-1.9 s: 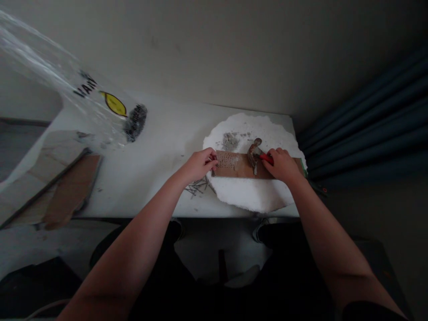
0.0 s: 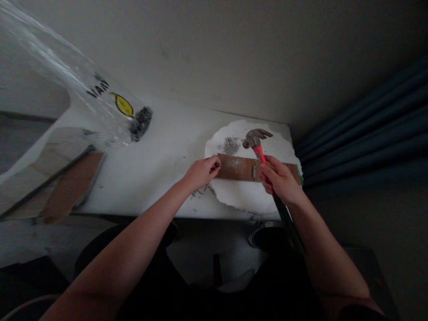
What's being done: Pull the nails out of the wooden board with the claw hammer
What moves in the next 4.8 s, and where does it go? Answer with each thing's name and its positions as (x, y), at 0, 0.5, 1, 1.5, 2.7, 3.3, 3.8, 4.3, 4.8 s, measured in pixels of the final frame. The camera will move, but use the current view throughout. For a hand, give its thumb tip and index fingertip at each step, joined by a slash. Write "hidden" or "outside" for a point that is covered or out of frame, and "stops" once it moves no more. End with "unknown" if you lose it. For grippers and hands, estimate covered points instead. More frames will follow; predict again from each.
claw hammer with red and black handle: (265, 164) (247, 172) (247, 174) (243, 178) (246, 177) (244, 177) (241, 178) (239, 180) (244, 178)
left hand: (219, 169)/(219, 168) (220, 169)/(219, 165) (219, 170)/(219, 156) (219, 170)/(220, 153) (220, 169)/(220, 169) stops
right hand: (257, 165)/(255, 161) (245, 174)/(240, 176) (244, 176)/(241, 182) (240, 179)/(233, 177) stops

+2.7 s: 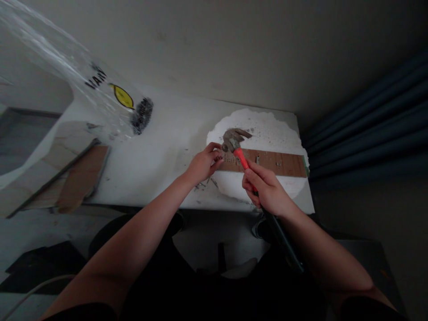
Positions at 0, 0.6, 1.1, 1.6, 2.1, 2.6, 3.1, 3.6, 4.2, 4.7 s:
claw hammer with red and black handle: (247, 168) (245, 168) (241, 169) (240, 171) (244, 169) (247, 168) (245, 168) (241, 170) stops

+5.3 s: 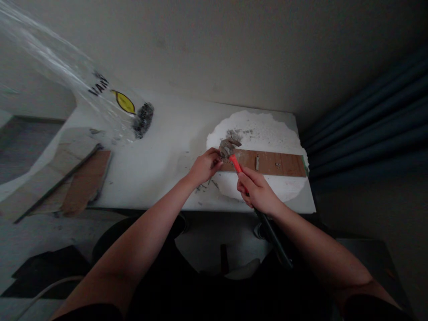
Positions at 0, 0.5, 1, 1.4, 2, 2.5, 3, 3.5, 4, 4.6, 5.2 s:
claw hammer with red and black handle: (239, 172) (239, 173) (243, 171) (240, 173) (238, 178) (240, 176) (242, 172) (246, 170) (254, 169) (253, 169) (253, 186)
small metal nail: hidden hidden hidden hidden hidden hidden hidden hidden hidden (205, 160) (233, 160)
left hand: (222, 163)/(220, 165) (222, 164)/(221, 165) (222, 164)/(221, 166) (208, 155)/(211, 149) (220, 168)/(214, 157) (212, 170)/(208, 158) (198, 162)/(202, 157) (197, 167)/(198, 167) (202, 172)/(203, 171) (205, 163)/(206, 161) (232, 162)/(236, 160)
right hand: (238, 172)/(235, 176) (239, 174)/(237, 178) (239, 172)/(237, 177) (239, 175)/(237, 179) (237, 180)/(233, 181) (237, 178)/(234, 179) (239, 174)/(235, 175) (243, 172)/(240, 172) (247, 169)/(243, 164) (246, 171)/(245, 166) (246, 194)/(246, 178)

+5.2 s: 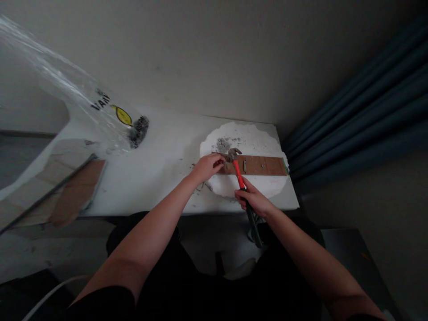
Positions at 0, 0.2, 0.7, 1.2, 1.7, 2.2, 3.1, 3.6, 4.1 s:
claw hammer with red and black handle: (241, 184) (244, 176) (244, 178) (244, 179) (243, 180) (247, 174) (237, 177) stops
small metal nail: (223, 163) (218, 156) (218, 159) (218, 161) (217, 161) (217, 162) stops
left hand: (222, 165)/(226, 163) (219, 158)/(220, 158) (218, 161)/(219, 161) (217, 163)/(219, 162) (217, 163)/(219, 162) (217, 165)/(218, 156) (215, 166)/(213, 153) stops
right hand: (235, 190)/(235, 178) (237, 184)/(239, 182) (238, 182)/(237, 179) (238, 182)/(237, 179) (238, 184)/(237, 182) (243, 178)/(241, 181) (236, 182)/(232, 185) stops

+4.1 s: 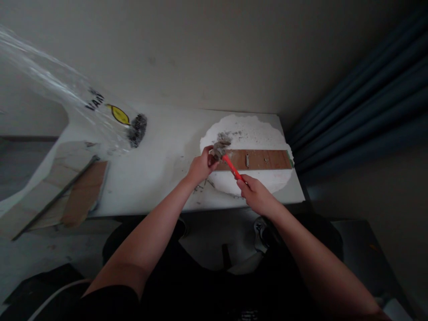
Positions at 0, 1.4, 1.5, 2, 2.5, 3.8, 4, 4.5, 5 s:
claw hammer with red and black handle: (238, 177) (239, 177) (237, 178) (236, 179) (237, 179) (251, 172) (251, 175) stops
small metal nail: hidden hidden hidden hidden hidden hidden hidden (200, 161) (218, 156)
left hand: (217, 164)/(214, 149) (219, 163)/(216, 165) (219, 164)/(216, 165) (218, 164)/(215, 165) (209, 161)/(212, 156) (196, 175)/(197, 171) (198, 175)/(196, 173) (197, 161)/(194, 160) (218, 158)/(218, 155)
right hand: (238, 180)/(234, 184) (237, 182)/(234, 186) (236, 182)/(234, 187) (236, 184)/(233, 188) (236, 184)/(232, 186) (249, 176)/(246, 179) (250, 179)/(247, 181) stops

